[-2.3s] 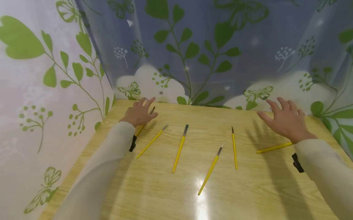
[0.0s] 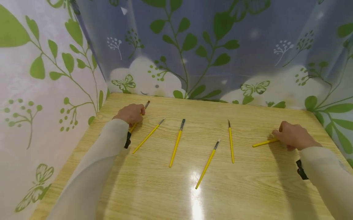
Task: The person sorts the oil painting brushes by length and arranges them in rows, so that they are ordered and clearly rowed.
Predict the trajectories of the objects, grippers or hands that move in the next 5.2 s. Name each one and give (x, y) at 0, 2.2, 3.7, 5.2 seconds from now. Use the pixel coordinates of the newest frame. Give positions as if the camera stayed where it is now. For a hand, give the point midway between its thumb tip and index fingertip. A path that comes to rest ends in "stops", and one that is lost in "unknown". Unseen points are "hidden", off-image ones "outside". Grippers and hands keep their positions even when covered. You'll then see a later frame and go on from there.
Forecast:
yellow brush with wide white bristles: (274, 141) (280, 137) (269, 137) (256, 145)
right hand: (273, 132) (271, 131) (261, 132) (248, 139)

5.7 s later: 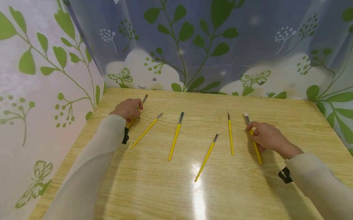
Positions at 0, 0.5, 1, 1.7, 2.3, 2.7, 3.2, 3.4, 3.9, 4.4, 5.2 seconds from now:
short thin yellow brush: (231, 134) (231, 134) (231, 134) (231, 134) (231, 134) (231, 134) (231, 134) (230, 133) (230, 133) (233, 131) (231, 124)
right hand: (245, 133) (242, 135) (241, 134) (241, 129) (239, 124) (232, 124) (227, 125) (225, 126) (224, 128) (225, 126) (223, 120)

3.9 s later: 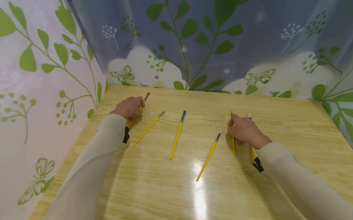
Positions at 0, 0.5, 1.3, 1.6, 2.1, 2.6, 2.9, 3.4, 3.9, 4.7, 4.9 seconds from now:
short thin yellow brush: (233, 133) (235, 130) (233, 123) (231, 120) (226, 114) (221, 112) (218, 112) (214, 112) (208, 112) (202, 113) (202, 113)
right hand: (227, 127) (227, 126) (225, 119) (224, 118) (220, 112) (214, 110) (213, 109) (209, 110) (204, 110) (199, 111) (198, 110)

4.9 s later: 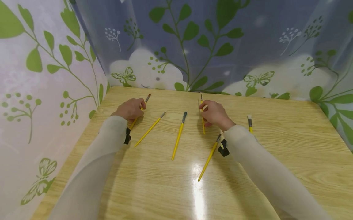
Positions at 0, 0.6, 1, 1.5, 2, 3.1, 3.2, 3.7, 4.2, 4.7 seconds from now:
right hand: (199, 111) (199, 112) (198, 115) (198, 115) (198, 115) (193, 115) (191, 116) (182, 121) (176, 126) (176, 130)

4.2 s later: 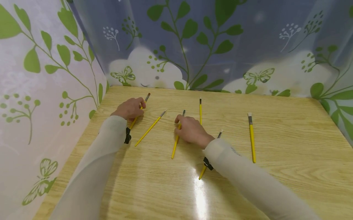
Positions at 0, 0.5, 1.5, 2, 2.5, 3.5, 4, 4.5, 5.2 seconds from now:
yellow brush with dark flat bristles: (178, 134) (180, 134) (185, 130) (193, 126) (199, 124) (211, 122) (219, 122) (228, 123) (240, 123)
right hand: (176, 125) (176, 129) (179, 125) (188, 123) (193, 120) (205, 118) (212, 119) (220, 119) (231, 119)

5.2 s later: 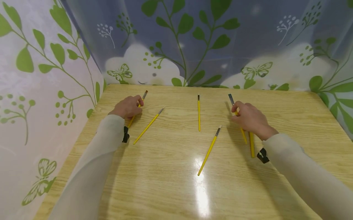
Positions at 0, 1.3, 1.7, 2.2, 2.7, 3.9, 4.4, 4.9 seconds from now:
yellow brush with dark flat bristles: (238, 119) (255, 123) (259, 126) (261, 131) stops
right hand: (230, 115) (246, 119) (249, 120) (251, 125) (250, 126) (253, 123) (250, 118) (241, 117)

